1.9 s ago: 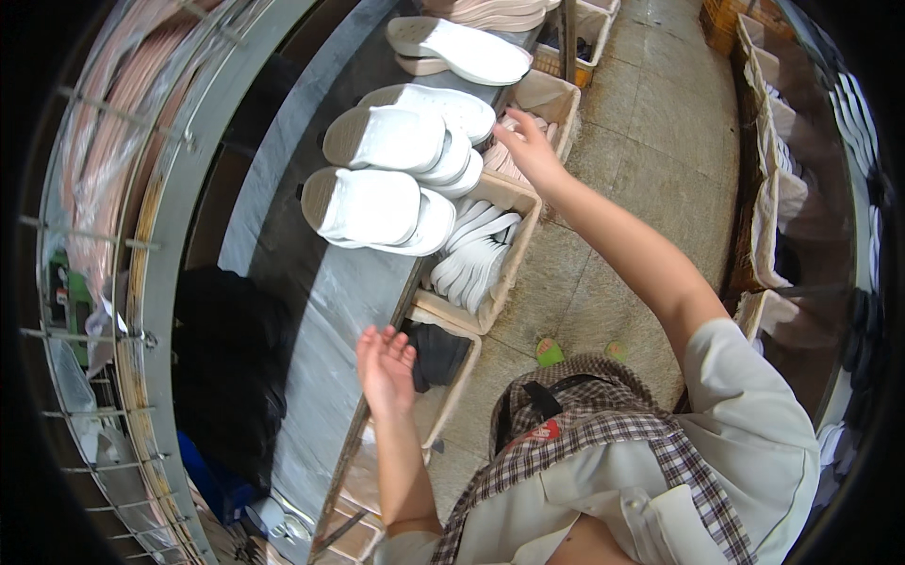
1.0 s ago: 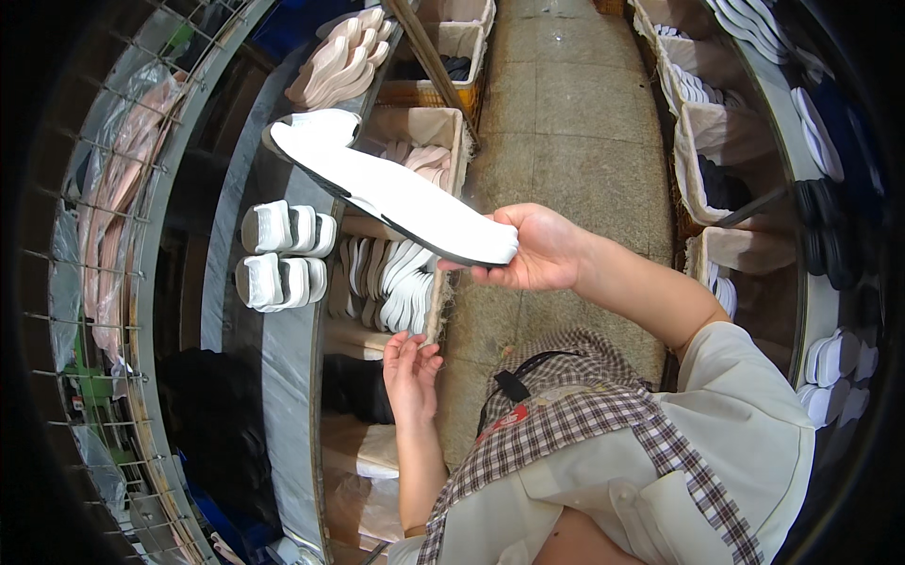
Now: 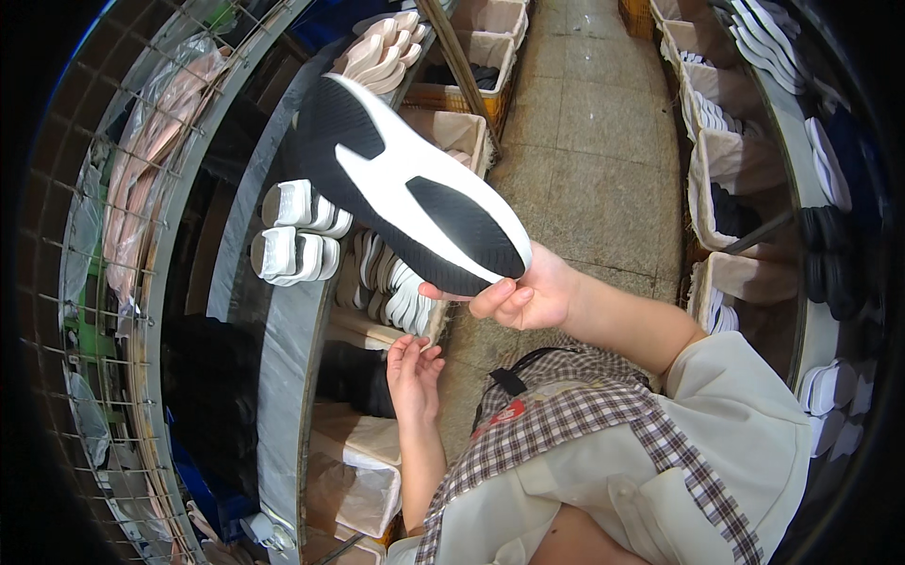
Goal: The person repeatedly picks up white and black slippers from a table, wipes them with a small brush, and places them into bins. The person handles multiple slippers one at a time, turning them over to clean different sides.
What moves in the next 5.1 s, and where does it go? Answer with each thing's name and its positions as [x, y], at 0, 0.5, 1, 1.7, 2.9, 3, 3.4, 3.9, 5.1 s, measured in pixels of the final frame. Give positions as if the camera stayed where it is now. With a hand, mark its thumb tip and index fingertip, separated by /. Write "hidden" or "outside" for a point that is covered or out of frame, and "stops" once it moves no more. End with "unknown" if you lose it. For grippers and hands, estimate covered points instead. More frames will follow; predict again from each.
white shoe sole with black tread: [410, 191] [407, 172] [388, 190] [353, 200] [399, 280] [410, 281] [388, 293] [395, 295] [329, 161]
left hand: [412, 344]/[410, 338] [412, 345]/[410, 337] [410, 349]/[408, 342] [400, 353]/[399, 348] [381, 314]/[353, 296] [394, 312]/[362, 293] [355, 316]/[334, 303] [368, 324]/[365, 303] [319, 416]/[317, 411]
right hand: [474, 234]/[425, 258] [479, 237]/[427, 259] [470, 222]/[436, 222] [445, 240]/[419, 208] [481, 262]/[473, 242] [485, 261]/[479, 240] [493, 251]/[505, 202] [447, 288]/[475, 226] [364, 139]/[365, 129]

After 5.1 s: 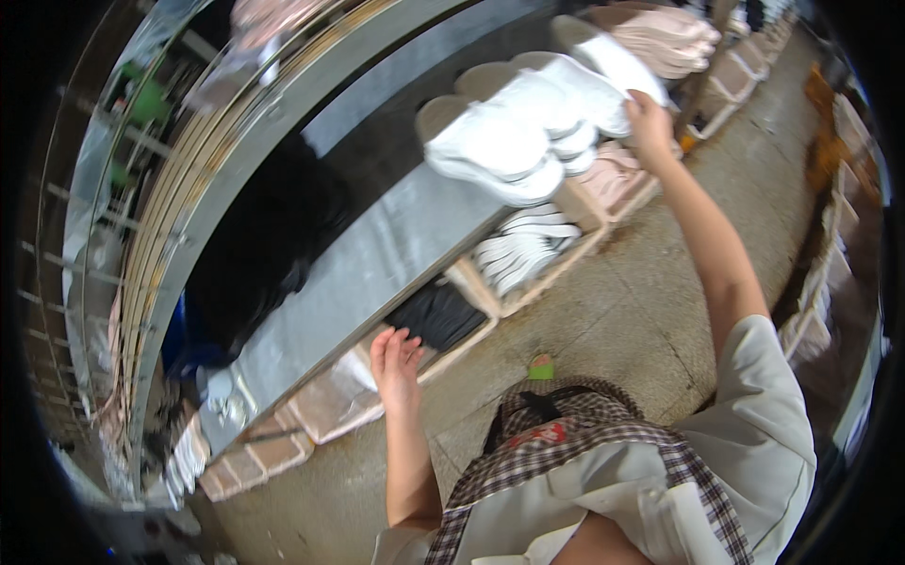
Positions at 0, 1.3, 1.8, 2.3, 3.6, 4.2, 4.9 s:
stack of black shoe soles: [226, 299] [226, 299] [226, 299] [218, 313] [309, 503] [349, 522] [377, 526]
left hand: [393, 339]/[391, 330] [241, 364]/[257, 359] [228, 323]/[240, 319] [238, 325]/[232, 311] [294, 458]/[309, 436] [325, 463]/[350, 447] [357, 474]/[380, 465]
right hand: [627, 101]/[629, 91] [588, 431]/[587, 431] [566, 481]/[565, 480] [386, 420]/[385, 415] [357, 496]/[393, 441] [401, 531]/[447, 470] [441, 503]/[426, 494]

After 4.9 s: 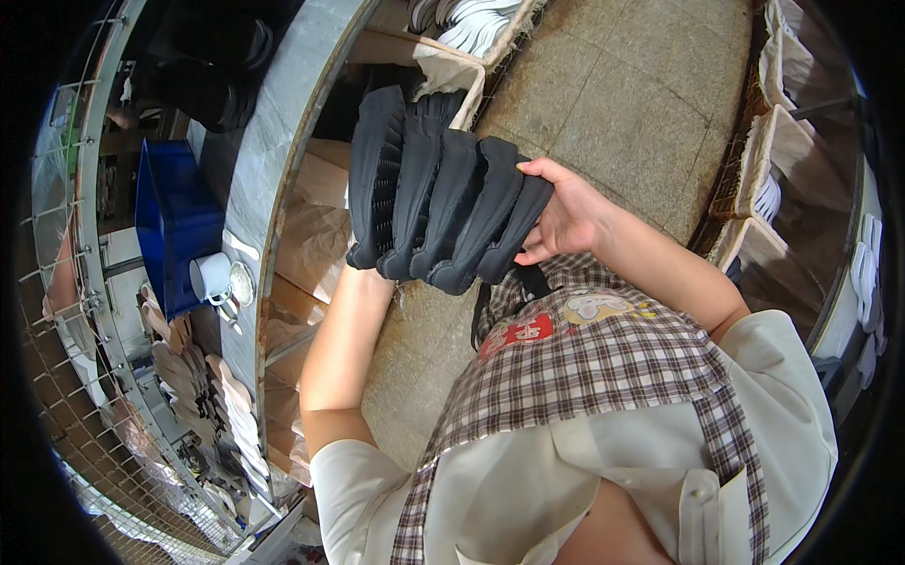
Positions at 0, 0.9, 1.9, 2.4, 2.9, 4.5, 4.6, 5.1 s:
stack of black shoe soles: [441, 201] [448, 198] [458, 186] [402, 124] [370, 107] [442, 118] [443, 117] [446, 128]
left hand: [384, 165]/[414, 152] [405, 160]/[433, 152] [422, 151]/[450, 153] [368, 203]/[400, 192] [364, 200]/[392, 184] [378, 197]/[401, 179] [377, 201]/[400, 183] [390, 206]/[413, 189]
right hand: [520, 162]/[497, 193] [521, 157]/[500, 197] [522, 149]/[500, 190] [513, 175]/[520, 97] [510, 198]/[523, 90] [521, 140]/[525, 38] [522, 140]/[526, 37] [527, 131]/[524, 54]

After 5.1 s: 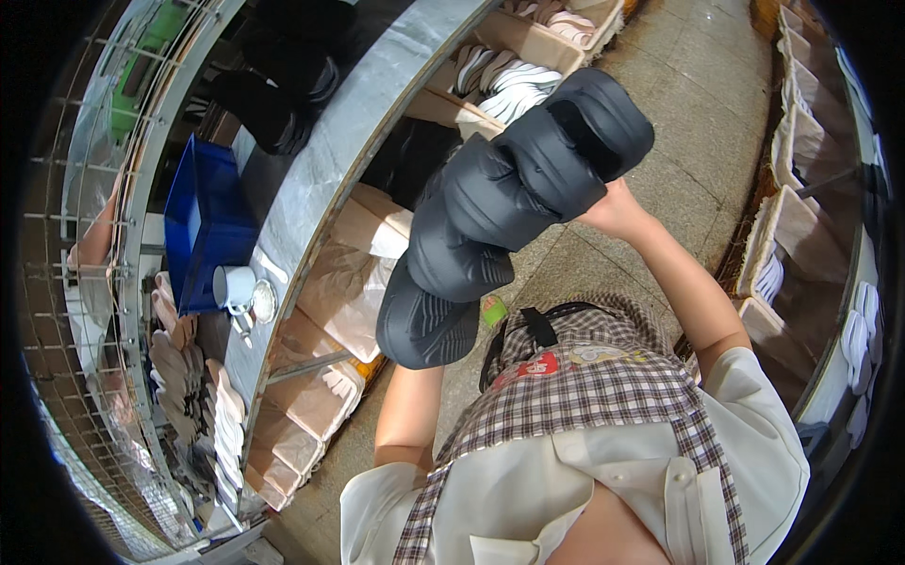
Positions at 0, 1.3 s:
stack of black shoe soles: [495, 205] [503, 261]
left hand: [428, 261]/[450, 249] [416, 269]/[434, 260]
right hand: [555, 212]/[562, 144] [596, 254]/[563, 211]

